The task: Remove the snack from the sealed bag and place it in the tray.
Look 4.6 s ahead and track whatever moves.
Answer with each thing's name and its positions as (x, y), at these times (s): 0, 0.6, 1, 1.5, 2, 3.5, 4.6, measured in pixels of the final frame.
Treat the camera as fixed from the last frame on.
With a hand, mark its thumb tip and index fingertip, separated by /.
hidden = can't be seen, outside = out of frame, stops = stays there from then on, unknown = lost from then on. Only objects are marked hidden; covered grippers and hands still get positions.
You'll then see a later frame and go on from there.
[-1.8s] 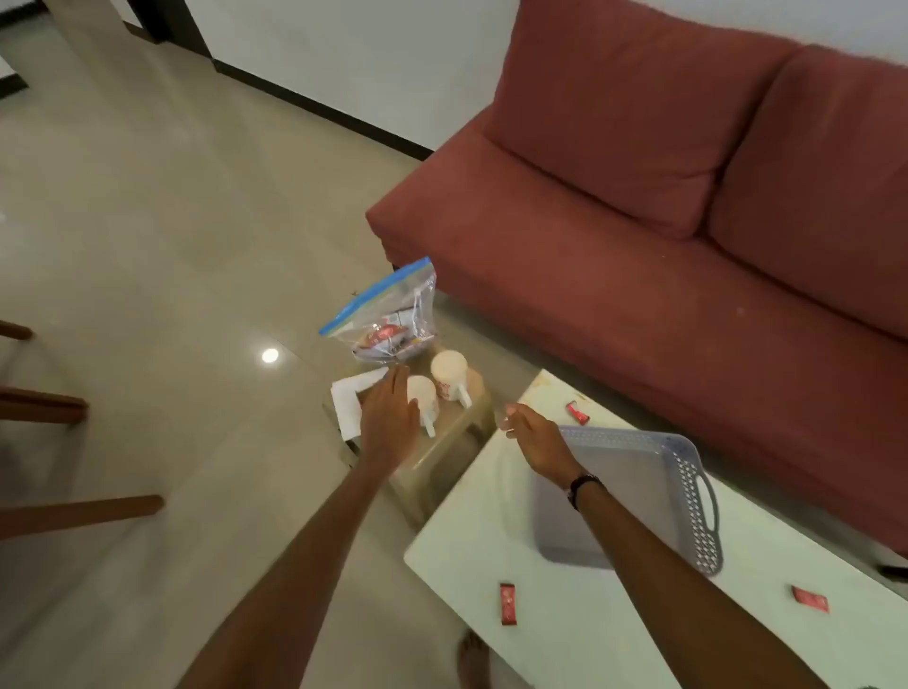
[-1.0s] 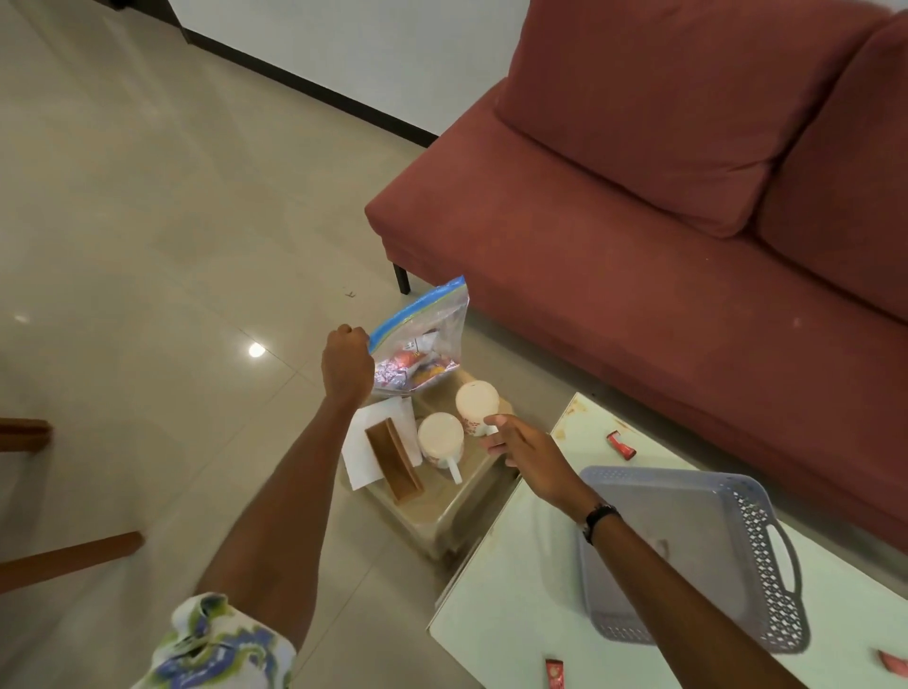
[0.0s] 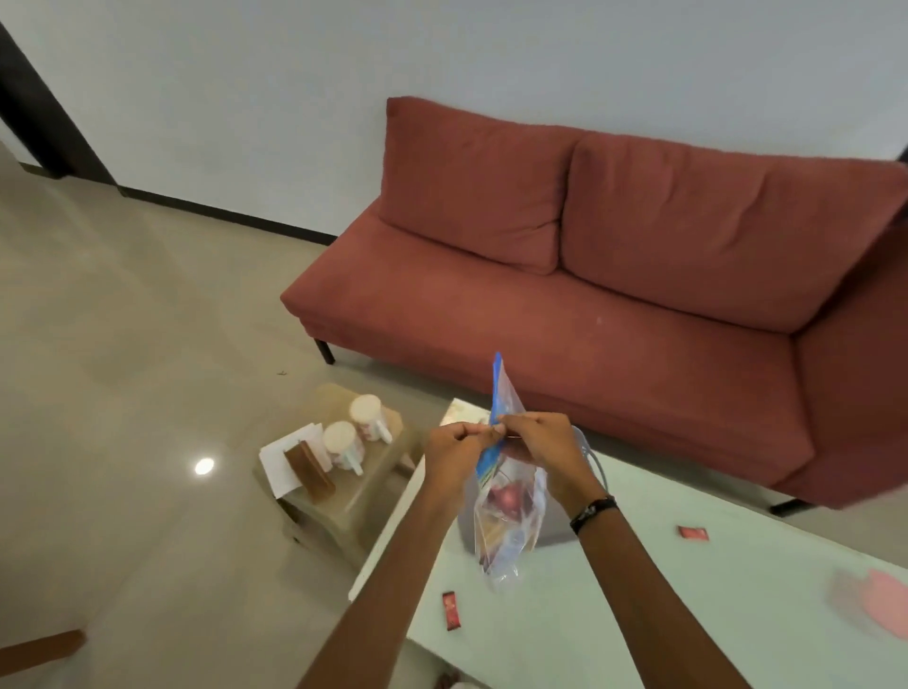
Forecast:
clear zip bag with blue seal: (506, 490) (705, 586) (767, 640) (735, 625) (676, 510) (585, 519) (579, 556)
left hand: (502, 430)/(496, 439) (721, 520)/(721, 539) (780, 567)/(796, 601) (748, 538)/(766, 565) (692, 485)/(692, 502) (589, 439)/(581, 454) (543, 465)/(535, 494)
right hand: (501, 420)/(495, 431) (727, 574)/(717, 573) (785, 587)/(774, 591) (766, 554)/(784, 586) (701, 487)/(710, 499) (633, 450)/(637, 451) (534, 502)/(548, 511)

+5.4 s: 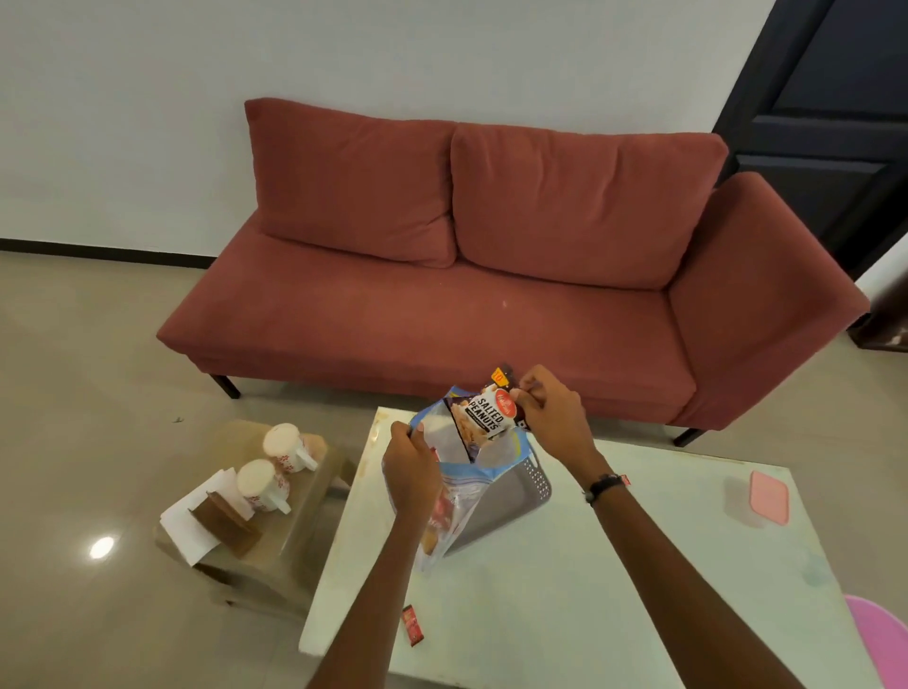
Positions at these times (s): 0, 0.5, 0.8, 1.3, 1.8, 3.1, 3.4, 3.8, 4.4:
clear zip bag with blue seal: (461, 469) (455, 434) (462, 450) (465, 447) (454, 465) (468, 460) (469, 463) (474, 465) (473, 476)
salted peanuts packet: (485, 413) (526, 391) (501, 427) stops
red and yellow aloo bhujia packet: hidden (450, 434) (450, 434) (450, 434) (450, 434) (536, 415) (518, 449) (523, 454) (506, 447)
left hand: (411, 426)/(418, 438) (409, 421)/(409, 430) (428, 438)/(426, 453) (434, 437)/(428, 446) (425, 466)/(421, 476) (433, 455)/(436, 462) (435, 461)/(436, 466) (439, 463)/(440, 469) (435, 468)/(436, 475)
right hand: (515, 390)/(527, 397) (547, 379)/(552, 382) (518, 420)/(517, 420) (516, 410)/(518, 409) (447, 485)/(456, 483) (561, 407)/(566, 412) (534, 442)/(536, 448) (538, 454)/(542, 453) (454, 468)/(456, 464)

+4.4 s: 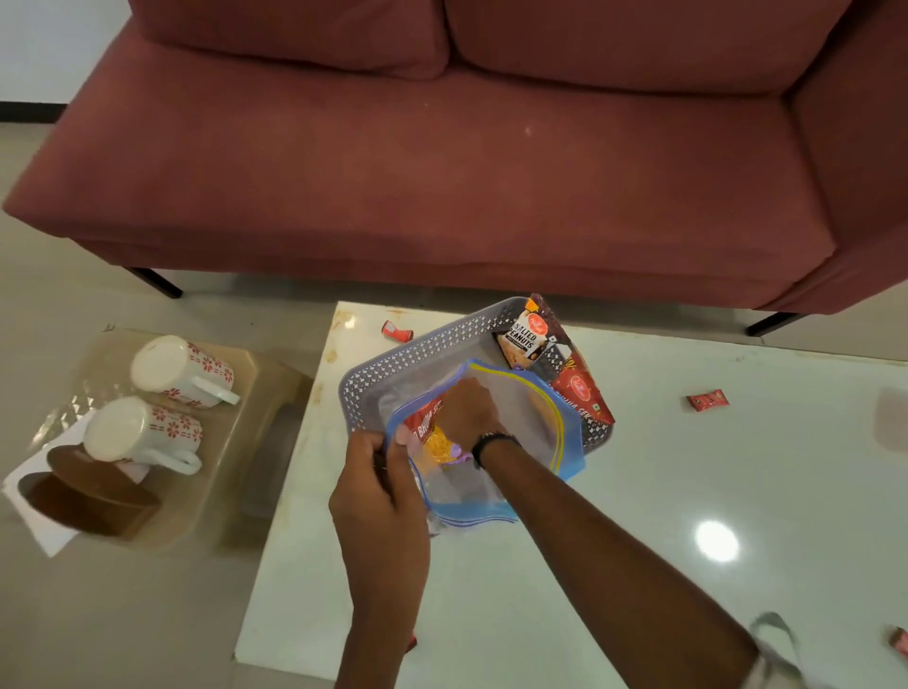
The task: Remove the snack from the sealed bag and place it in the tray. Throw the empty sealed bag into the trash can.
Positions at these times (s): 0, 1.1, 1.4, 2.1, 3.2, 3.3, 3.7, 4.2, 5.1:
clear zip bag with blue seal: (482, 448) (427, 416) (394, 429) (429, 425) (517, 395) (574, 429) outside hidden outside
red and yellow aloo bhujia packet: (434, 432) (535, 306) (570, 314) (522, 384) hidden hidden hidden (524, 392) (524, 392)
left hand: (401, 434)/(404, 448) (341, 412)/(348, 434) (308, 422)/(319, 447) (353, 415)/(361, 442) (317, 443)/(337, 462) (362, 469)/(307, 429) (844, 547)/outside unknown
right hand: (450, 403)/(455, 394) (585, 329)/(603, 366) (607, 329)/(620, 360) (536, 405)/(554, 396) (663, 476)/(693, 495) (759, 478)/(776, 487) unknown

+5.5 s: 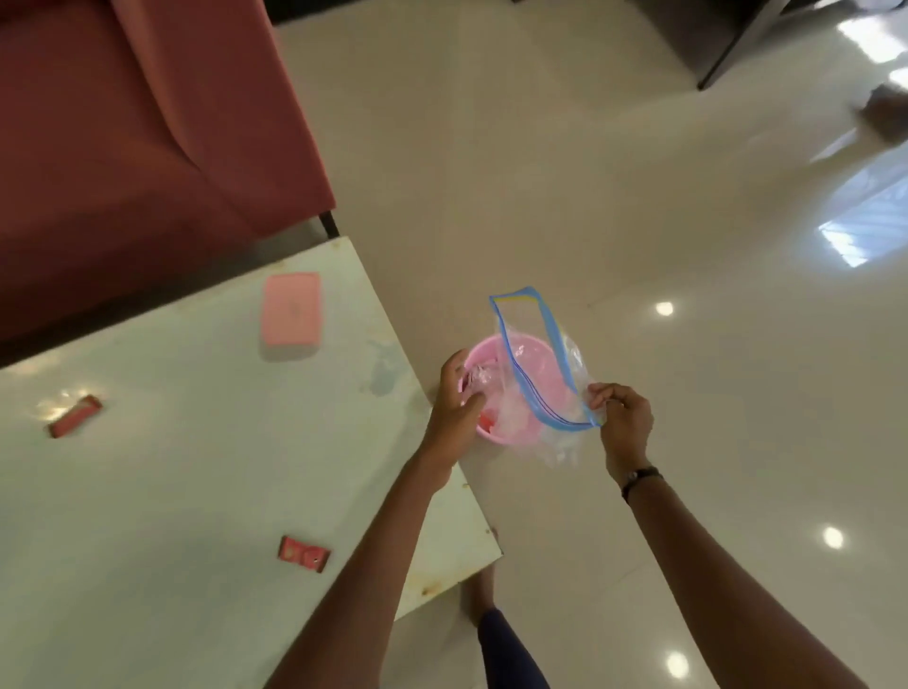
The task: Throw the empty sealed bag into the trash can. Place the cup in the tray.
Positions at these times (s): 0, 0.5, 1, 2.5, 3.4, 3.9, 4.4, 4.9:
clear zip bag with blue seal: (536, 376) (521, 379) (518, 381) hidden hidden hidden hidden hidden
left hand: (483, 395)/(474, 351) (508, 421)/(520, 397) (504, 421)/(499, 413) outside outside outside outside outside
right hand: (606, 415)/(590, 407) (539, 417)/(528, 407) (523, 423)/(517, 411) outside outside outside outside outside

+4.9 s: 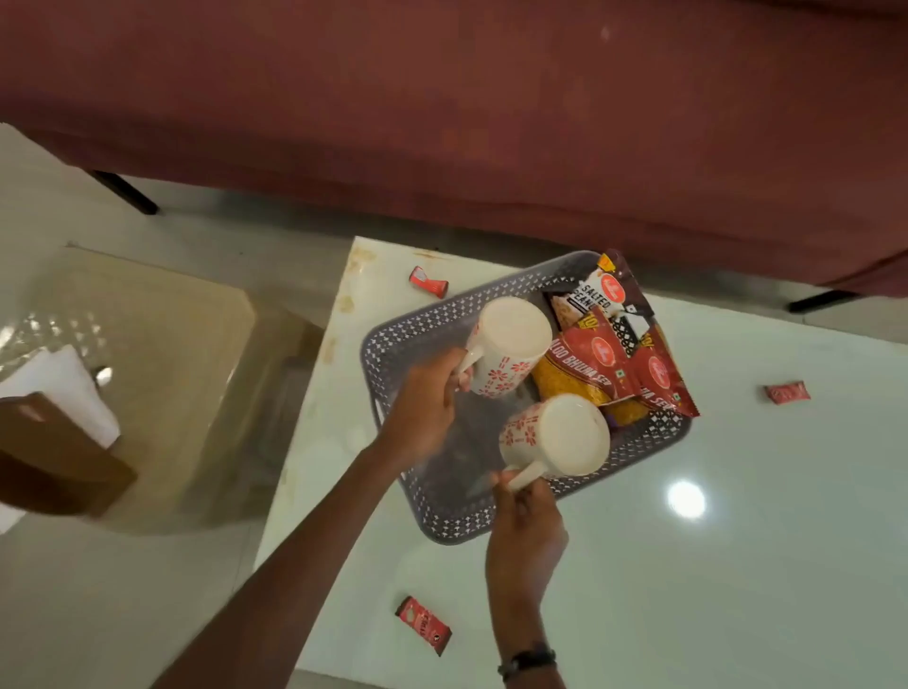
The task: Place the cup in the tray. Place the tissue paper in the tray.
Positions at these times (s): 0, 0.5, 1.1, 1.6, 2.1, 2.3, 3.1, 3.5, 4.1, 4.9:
white mug with red flowers: (558, 436) (535, 423) (535, 411) stops
brown wooden napkin holder: (57, 457) (57, 457) (57, 457) (57, 457) (57, 457) (57, 457) (86, 441) (360, 412) (428, 421) (415, 428)
left hand: (457, 371)/(472, 367) (449, 375)/(463, 369) (449, 375)/(461, 369) (399, 404)/(397, 367) (65, 488)/(48, 449) outside (20, 467)/outside (324, 458)/(316, 395) (434, 446)/(412, 409) (49, 491)/(3, 477)
right hand: (501, 480)/(499, 476) (478, 450)/(477, 447) (471, 438)/(475, 436) (491, 482)/(484, 459) (129, 443)/(108, 441) (6, 469)/(15, 438) (58, 457)/(71, 421) (377, 450)/(381, 410) (446, 445)/(453, 418) (105, 423)/(118, 383)

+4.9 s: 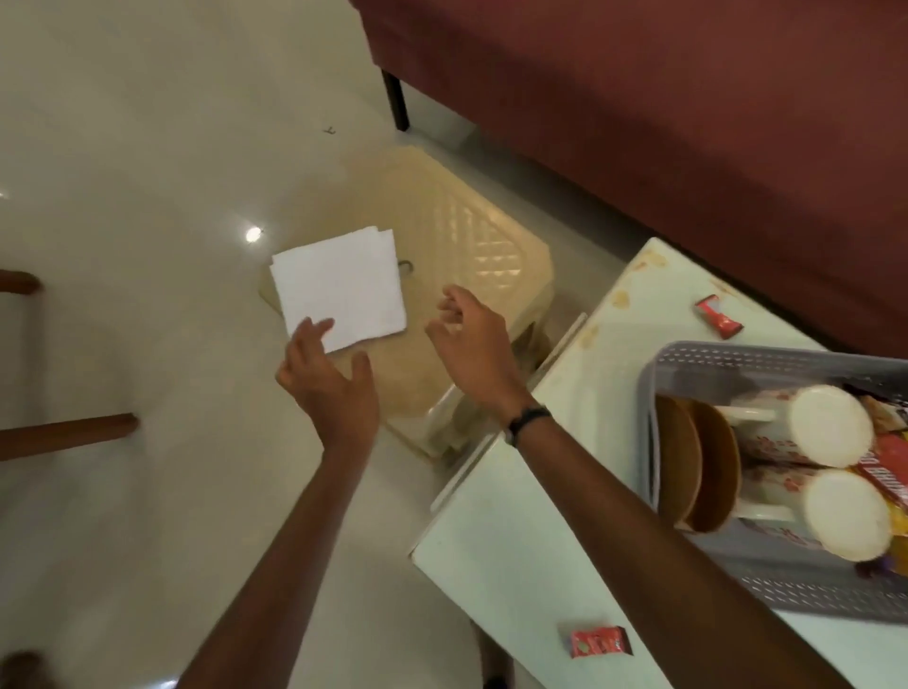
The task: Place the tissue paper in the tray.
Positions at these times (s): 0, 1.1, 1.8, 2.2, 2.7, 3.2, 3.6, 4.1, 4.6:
white tissue papers: (339, 288) (480, 381) (657, 417) (639, 415) (629, 415) (609, 434) stops
gray perforated plastic tray: (794, 476) (794, 476) (794, 476) (794, 476) (794, 476) (794, 476) (793, 477) outside outside
left hand: (360, 355)/(331, 325) (481, 411)/(482, 374) (731, 468)/(703, 452) (742, 482)/(706, 468) (724, 498)/(706, 485) (680, 455)/(657, 429) (667, 456)/(684, 464) (802, 519)/(790, 506) (870, 668)/(851, 661)
right hand: (431, 321)/(442, 289) (512, 376)/(500, 368) (761, 466)/(771, 454) (725, 467)/(742, 458) (718, 466)/(722, 465) outside outside outside outside

